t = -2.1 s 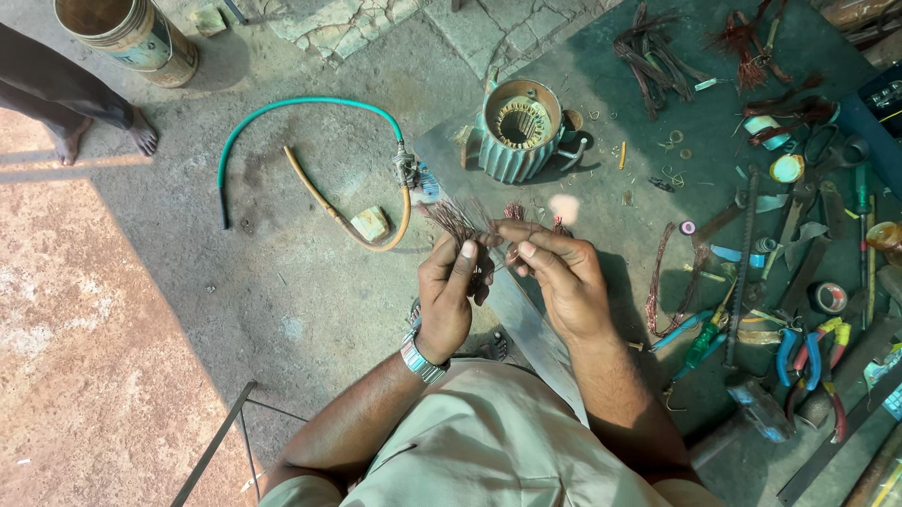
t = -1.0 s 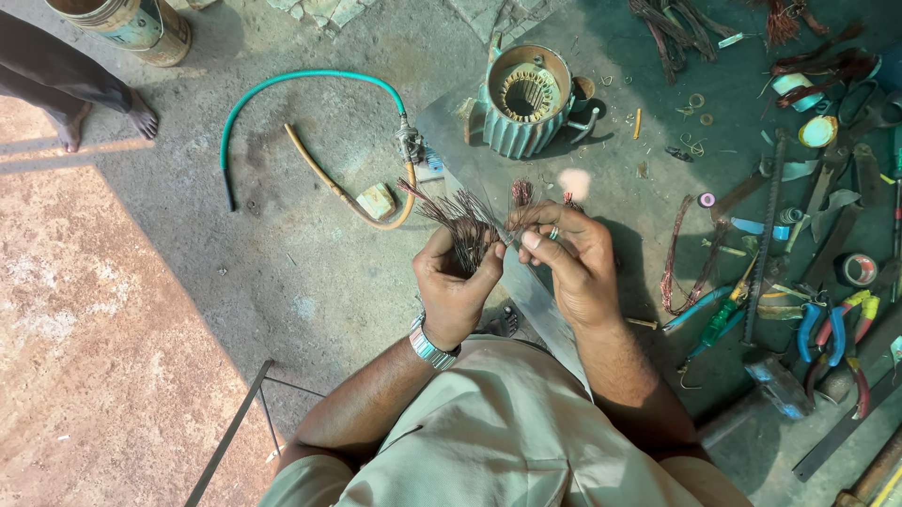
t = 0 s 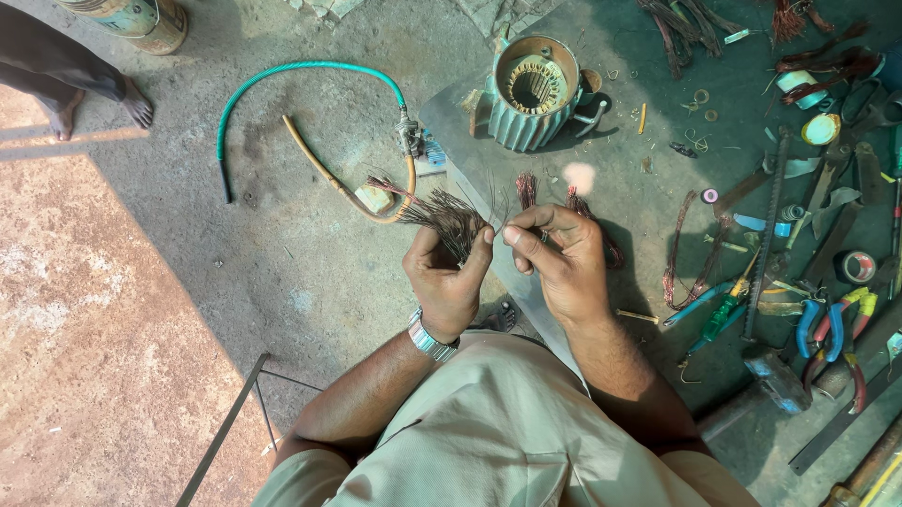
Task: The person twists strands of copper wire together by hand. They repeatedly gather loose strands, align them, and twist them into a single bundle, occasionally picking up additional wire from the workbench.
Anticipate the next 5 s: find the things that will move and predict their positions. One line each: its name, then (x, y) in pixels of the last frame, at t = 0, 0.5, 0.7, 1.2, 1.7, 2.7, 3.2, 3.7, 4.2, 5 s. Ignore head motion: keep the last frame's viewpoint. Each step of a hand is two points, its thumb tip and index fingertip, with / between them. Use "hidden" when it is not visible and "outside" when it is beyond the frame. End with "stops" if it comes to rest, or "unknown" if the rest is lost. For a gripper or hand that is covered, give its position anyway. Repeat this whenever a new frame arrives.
frayed bundle of copper wire strands: (455, 225) (456, 225) (450, 223) (461, 225) (473, 222) (474, 217) (464, 216) stops
left hand: (489, 235)/(476, 233) (490, 235)/(476, 234) (484, 234)/(471, 231) (496, 238)/(484, 233) (497, 237)/(494, 234) (497, 232)/(494, 225) (484, 226)/(481, 222) (476, 224)/(473, 224) (482, 227)/(482, 222) (482, 227)/(479, 229)
right hand: (510, 233)/(514, 230) (504, 234)/(510, 214) (500, 238)/(522, 243) (527, 204)/(519, 214) (527, 206)/(530, 213) (516, 219)/(513, 210) (517, 217)/(514, 215) (517, 216)/(514, 214) (508, 223)/(504, 198) (505, 218)/(499, 200)

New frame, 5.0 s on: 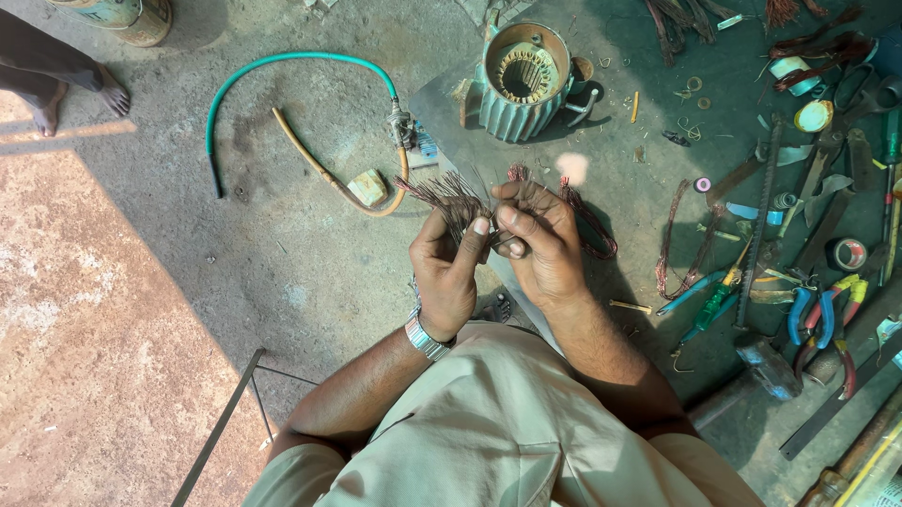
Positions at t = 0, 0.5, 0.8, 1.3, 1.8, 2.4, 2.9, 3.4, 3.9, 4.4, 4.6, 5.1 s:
frayed bundle of copper wire strands: (462, 210) (443, 205) (444, 204) (443, 206) (444, 206) (447, 203) (452, 204) (463, 207) stops
left hand: (483, 222)/(480, 223) (467, 212)/(465, 206) (468, 212)/(464, 207) (466, 215)/(462, 209) (465, 215)/(463, 208) (472, 214)/(470, 209) (476, 217)/(473, 207) (485, 220)/(482, 213) (485, 220)/(480, 218) (494, 223)/(483, 222) (491, 222)/(484, 220) (483, 219)/(480, 218)
right hand: (506, 212)/(500, 194) (501, 224)/(508, 215) (504, 222)/(507, 221) (516, 197)/(509, 192) (511, 199)/(511, 205) (521, 201)/(521, 195) (512, 200)/(507, 199) (501, 205)/(495, 205) (513, 205)/(506, 185) (507, 206)/(509, 209) stops

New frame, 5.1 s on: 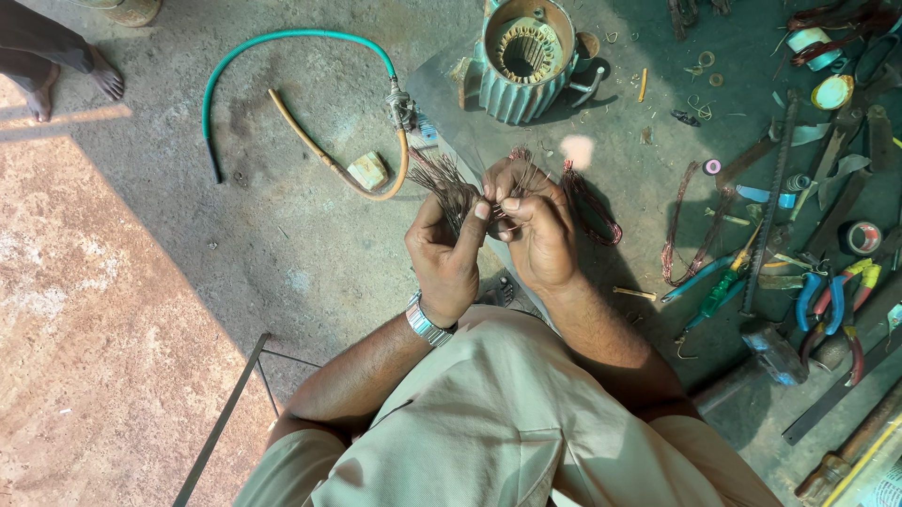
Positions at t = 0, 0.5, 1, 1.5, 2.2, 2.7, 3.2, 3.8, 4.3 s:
left hand: (482, 208)/(479, 207) (494, 211)/(488, 209) (493, 212)/(483, 209) (478, 209)/(475, 210) (488, 215)/(483, 210) (474, 205)/(474, 205) (481, 210)/(474, 214) (474, 204)/(466, 215) (484, 210)/(464, 222)
right hand: (511, 200)/(505, 197) (509, 190)/(503, 186) (496, 198)/(495, 187) (500, 195)/(498, 191) (499, 195)/(491, 193) (514, 191)/(505, 190) (496, 191)/(490, 182) (513, 185)/(504, 188) (498, 191)/(496, 189)

